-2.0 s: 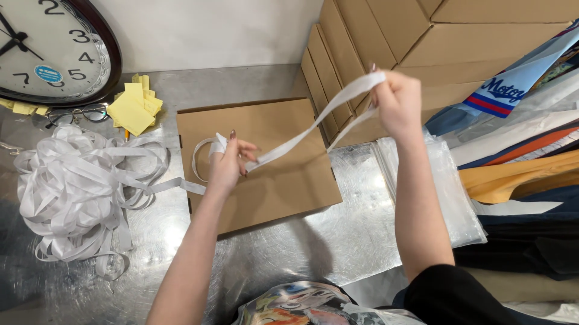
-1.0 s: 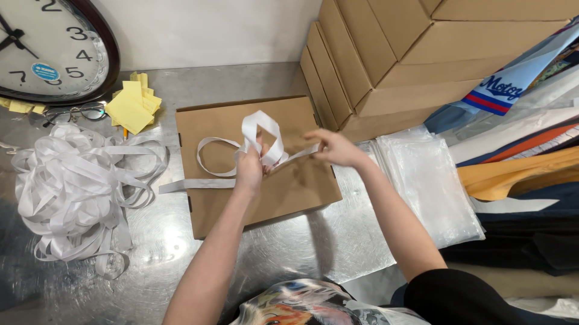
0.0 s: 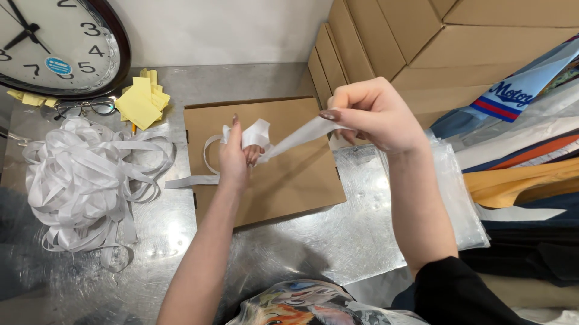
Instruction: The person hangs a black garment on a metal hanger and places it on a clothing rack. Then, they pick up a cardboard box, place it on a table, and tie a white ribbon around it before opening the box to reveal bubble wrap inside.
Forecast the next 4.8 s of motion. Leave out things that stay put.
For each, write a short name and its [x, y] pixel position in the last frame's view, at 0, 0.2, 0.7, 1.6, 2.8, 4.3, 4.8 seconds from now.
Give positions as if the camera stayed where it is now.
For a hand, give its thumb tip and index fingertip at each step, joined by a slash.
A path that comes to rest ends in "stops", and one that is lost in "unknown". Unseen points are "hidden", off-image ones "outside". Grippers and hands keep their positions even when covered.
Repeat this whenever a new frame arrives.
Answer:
white ribbon: [260, 140] [234, 137] [209, 143] [197, 157] [220, 161] [256, 155] [269, 172]
left hand: [236, 118]/[248, 144] [201, 109]/[218, 126] [126, 107]/[144, 119] [198, 90]/[222, 110] [132, 138]/[149, 159] [244, 147]/[247, 157] [229, 147]/[231, 164]
right hand: [325, 115]/[335, 132] [314, 123]/[321, 133] [378, 136]/[379, 134] [247, 155]/[242, 118] [280, 14]/[272, 49] [291, 149]/[289, 92] [306, 114]/[298, 129]

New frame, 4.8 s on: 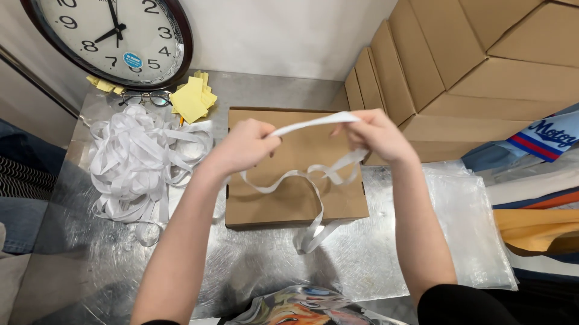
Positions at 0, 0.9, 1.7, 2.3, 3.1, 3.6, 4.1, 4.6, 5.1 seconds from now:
white ribbon: [303, 170] [289, 142] [315, 165] [310, 165] [257, 127] [302, 168] [259, 173] [102, 121] hidden
left hand: [272, 141]/[271, 157] [262, 96]/[258, 104] [257, 202]/[219, 154] [322, 188]/[312, 202] [277, 131]/[279, 158] [309, 203]/[292, 177] [287, 193]/[280, 175] [134, 130]/[144, 142] [155, 151]/[112, 140]
right hand: [344, 122]/[335, 135] [287, 185]/[299, 201] [327, 162]/[347, 176] [330, 143]/[329, 156] [289, 214]/[292, 218] [306, 183]/[312, 189] [265, 179]/[267, 181] [238, 173]/[234, 163] [317, 150]/[317, 140]

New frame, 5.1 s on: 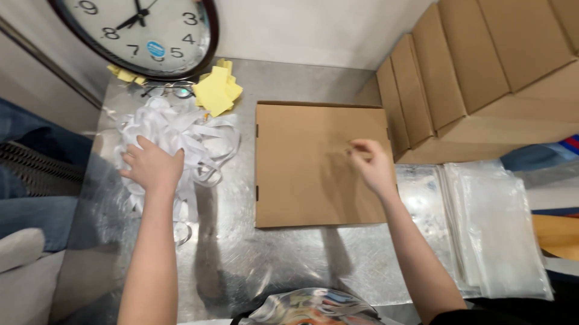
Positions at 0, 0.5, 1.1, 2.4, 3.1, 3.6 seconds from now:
brown cardboard box: [324, 164] [323, 169] [327, 140] [326, 152] [322, 150] [327, 153]
left hand: [182, 152]/[138, 140] [274, 120]/[250, 123] [255, 79]/[238, 90] [243, 179]/[244, 164] [267, 191]/[254, 191] [272, 185]/[254, 191]
right hand: [352, 153]/[352, 142] [374, 126]/[387, 127] [421, 74]/[414, 90] [415, 171]/[411, 164] [395, 184]/[391, 188] [401, 181]/[397, 189]

